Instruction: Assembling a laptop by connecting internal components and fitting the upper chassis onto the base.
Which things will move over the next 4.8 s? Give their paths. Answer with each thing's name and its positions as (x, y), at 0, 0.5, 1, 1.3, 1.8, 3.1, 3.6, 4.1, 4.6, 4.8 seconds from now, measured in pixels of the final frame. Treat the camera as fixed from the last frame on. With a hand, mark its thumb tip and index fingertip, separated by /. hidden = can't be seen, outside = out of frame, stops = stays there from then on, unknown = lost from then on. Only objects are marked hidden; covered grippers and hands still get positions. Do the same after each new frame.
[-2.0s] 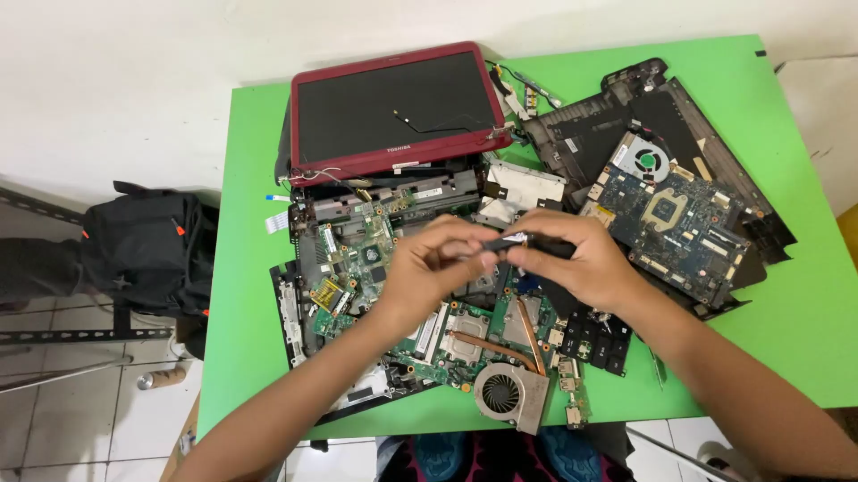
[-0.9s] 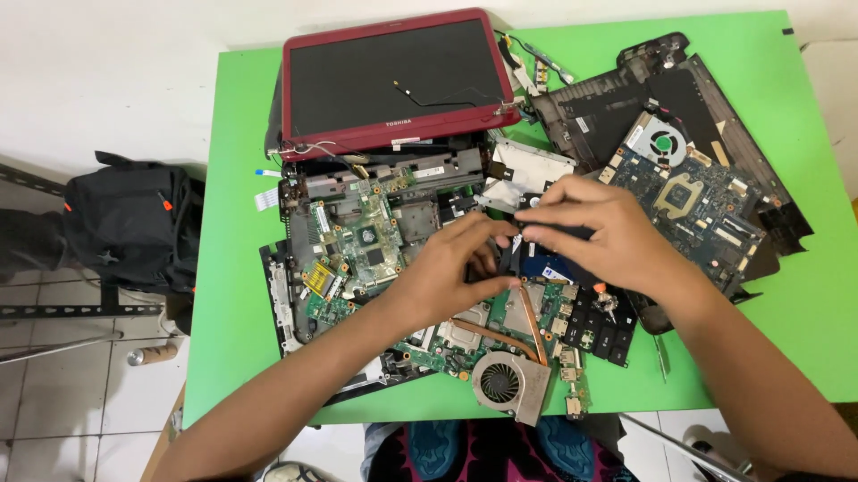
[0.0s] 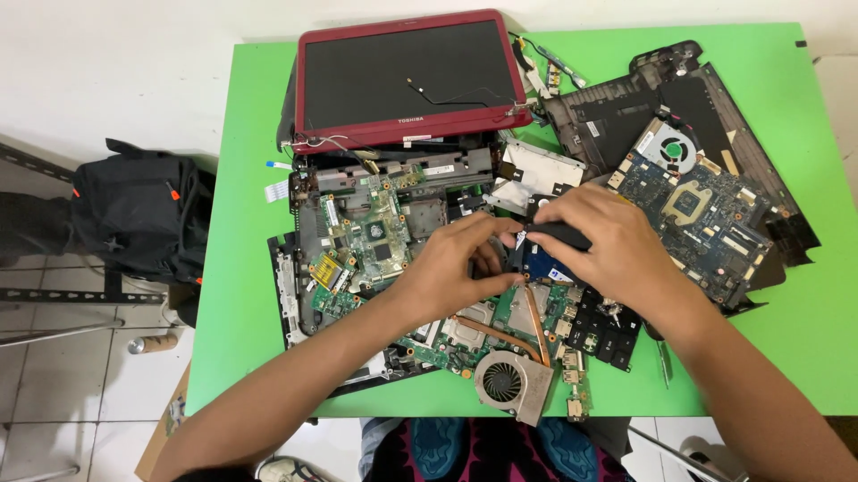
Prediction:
black cleaning cloth: (563, 237) (568, 230) (627, 213) (580, 260) (573, 273) (569, 272) (567, 270) (567, 269) (567, 267) (570, 262)
right hand: (540, 234)/(534, 222) (542, 233)/(540, 202) (625, 163)/(603, 161) (553, 231)/(528, 218) (540, 248)/(531, 246) (533, 251)/(529, 247) (530, 246)/(529, 243) (530, 248)/(529, 244) (532, 243)/(530, 236) (543, 228)/(534, 225)

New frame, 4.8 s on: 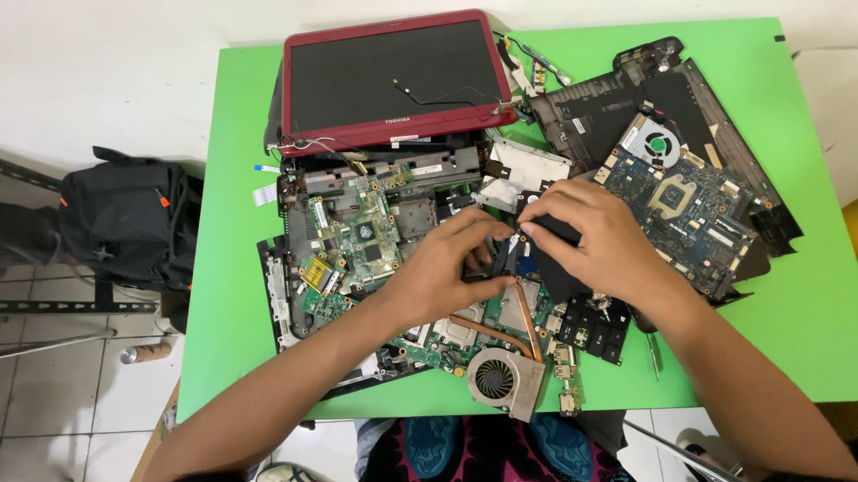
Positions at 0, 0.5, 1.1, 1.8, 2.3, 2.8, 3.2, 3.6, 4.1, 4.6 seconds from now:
black cleaning cloth: (558, 257) (575, 263) (568, 262) (562, 266) (566, 230) (568, 230) (551, 252) (545, 263) (548, 249) (552, 255)
small black connector with white label: (507, 256) (522, 264) (508, 245) (519, 230) (519, 236) (524, 245) (517, 257) stops
left hand: (504, 282)/(509, 237) (500, 251)/(510, 247) (492, 241)/(514, 213) (498, 252)/(499, 248) (500, 254)/(505, 250) (502, 268)/(494, 261) (505, 271)/(496, 272) (500, 267)/(496, 267) stops
right hand: (530, 223)/(521, 220) (541, 202)/(517, 213) (520, 251)/(517, 244) (526, 239)/(514, 218) (548, 201)/(533, 183) (551, 226)/(538, 191) (529, 252)/(525, 244) (522, 258)/(520, 253) (526, 252)/(515, 250) (529, 257)/(518, 253)

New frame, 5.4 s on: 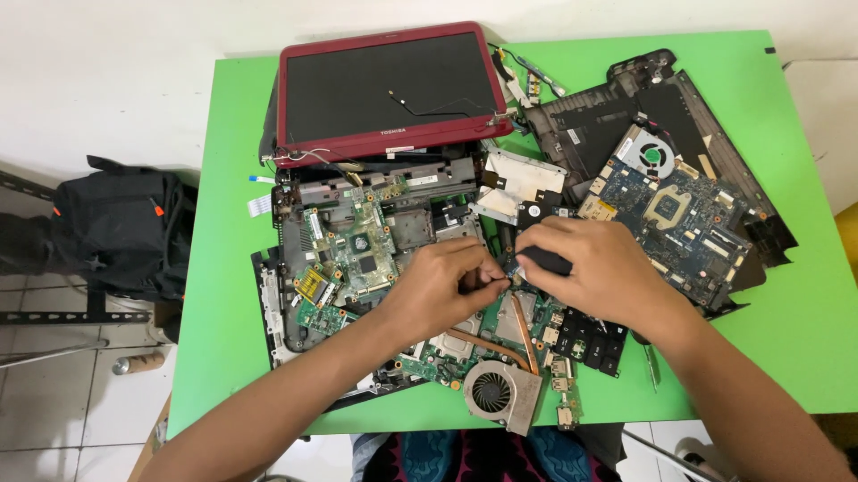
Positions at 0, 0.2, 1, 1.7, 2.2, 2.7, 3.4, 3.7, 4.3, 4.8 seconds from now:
black cleaning cloth: (546, 261) (547, 260) (548, 258) (549, 264) (563, 242) (555, 255) (556, 257) (551, 256) (558, 246) (567, 233)
small black connector with white label: (515, 272) (516, 270) (516, 270) (514, 270) (521, 261) (519, 272) (525, 269) (522, 271) (523, 263) (524, 256)
left hand: (501, 284)/(494, 279) (501, 285)/(494, 280) (506, 284)/(498, 275) (497, 285)/(490, 282) (497, 285)/(490, 282) (512, 289)/(516, 277) stops
right hand: (519, 260)/(520, 252) (517, 258)/(522, 252) (525, 257)/(518, 244) (527, 266)/(519, 259) (542, 243)/(535, 229) (530, 251)/(524, 245) (533, 259)/(528, 248) (530, 258)/(527, 247) (536, 244)/(535, 233) (546, 233)/(546, 219)

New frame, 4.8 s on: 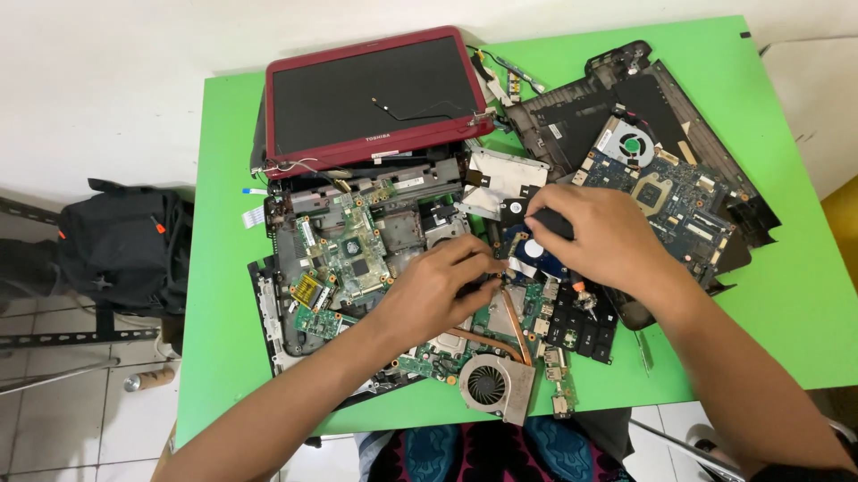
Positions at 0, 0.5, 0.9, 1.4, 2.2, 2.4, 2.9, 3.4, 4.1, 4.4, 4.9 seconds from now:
black cleaning cloth: (552, 225) (553, 231) (537, 263) (544, 272) (538, 280) (540, 260) (536, 291) (548, 251) (548, 260) (537, 247) (535, 251)
small black connector with white label: (512, 250) (509, 251) (497, 263) (503, 268) (499, 272) (500, 272) (495, 265) (491, 258) (501, 261) (494, 256) (492, 262)
left hand: (497, 281)/(501, 273) (495, 282)/(496, 272) (488, 265)/(492, 262) (484, 264)/(489, 264) (479, 263)/(486, 262) (480, 264)/(485, 262) (478, 264)/(483, 263) (473, 254)/(477, 256) (494, 279)/(491, 236) (486, 265)/(495, 233) (488, 265)/(491, 245)
right hand: (532, 226)/(532, 213) (531, 235)/(525, 229) (512, 270)/(503, 259) (526, 282)/(516, 271) (517, 292)/(504, 284) (513, 268)/(507, 255) (515, 304)/(507, 295) (511, 255)/(507, 244) (508, 246)/(504, 250) (507, 234)/(499, 236) (502, 250)/(495, 250)

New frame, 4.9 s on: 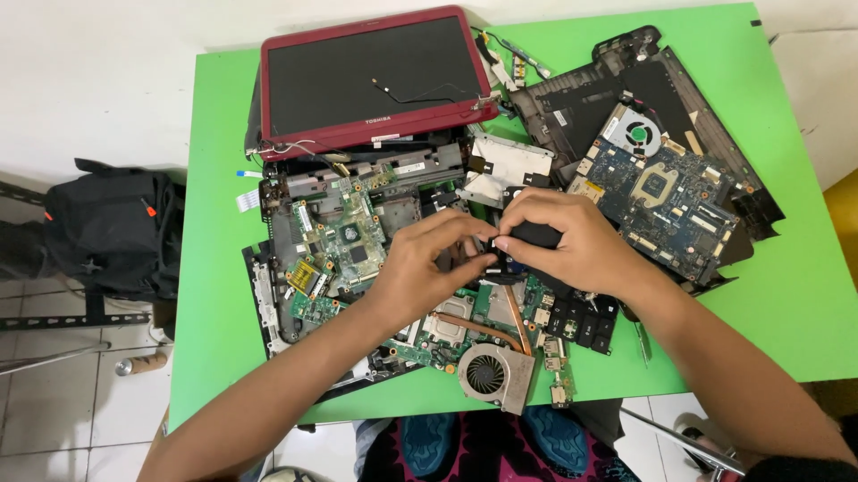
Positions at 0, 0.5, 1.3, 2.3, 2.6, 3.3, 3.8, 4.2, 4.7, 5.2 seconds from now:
black cleaning cloth: (538, 240) (533, 242) (522, 260) (523, 266) (525, 265) (530, 265) (537, 239) (532, 246) (534, 254) (528, 255)
small black connector with white label: (493, 250) (492, 253) (488, 259) (487, 261) (490, 258) (488, 249) (489, 238) (485, 237) (477, 239) (475, 237)
left hand: (490, 253)/(493, 233) (479, 242)/(488, 232) (480, 236)/(487, 234) (484, 240)/(491, 234) (486, 242)/(492, 238) (479, 229)/(490, 229) (491, 251)/(496, 231) (479, 236)/(492, 221) (497, 242)/(489, 246) (485, 238)/(481, 244)
right hand: (504, 239)/(497, 238) (506, 250)/(492, 240) (499, 259)/(490, 254) (500, 277)/(494, 265) (504, 275)/(506, 267) (502, 266)/(504, 263) (507, 230)/(500, 224) (499, 239)/(495, 231) (503, 229)/(511, 240) (493, 245)/(492, 243)

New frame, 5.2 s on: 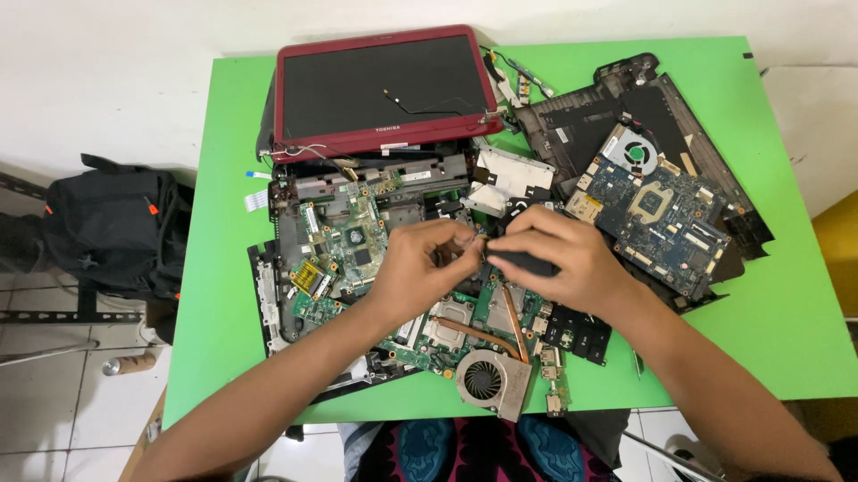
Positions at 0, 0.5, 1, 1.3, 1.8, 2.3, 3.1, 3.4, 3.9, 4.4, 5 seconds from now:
black cleaning cloth: (527, 262) (528, 252) (524, 256) (530, 244) (525, 249) (533, 243) (523, 250) (526, 247) (534, 243) (533, 247) (530, 252)
left hand: (485, 245)/(482, 251) (486, 243)/(493, 242) (483, 236)/(492, 233) (483, 237)/(492, 234) (482, 237)/(491, 234) (483, 236)/(489, 239) (480, 236)/(488, 244) (479, 234)/(488, 243) (481, 237)/(485, 248) (477, 237)/(476, 252) (482, 240)/(479, 257)
right hand: (494, 252)/(493, 250) (502, 243)/(497, 239) (501, 249)/(498, 245) (507, 236)/(503, 226) (499, 242)/(495, 234) (506, 229)/(497, 225) (498, 240)/(490, 233) (499, 240)/(491, 232) (504, 236)/(498, 226) (504, 240)/(500, 234) (504, 246)/(503, 242)

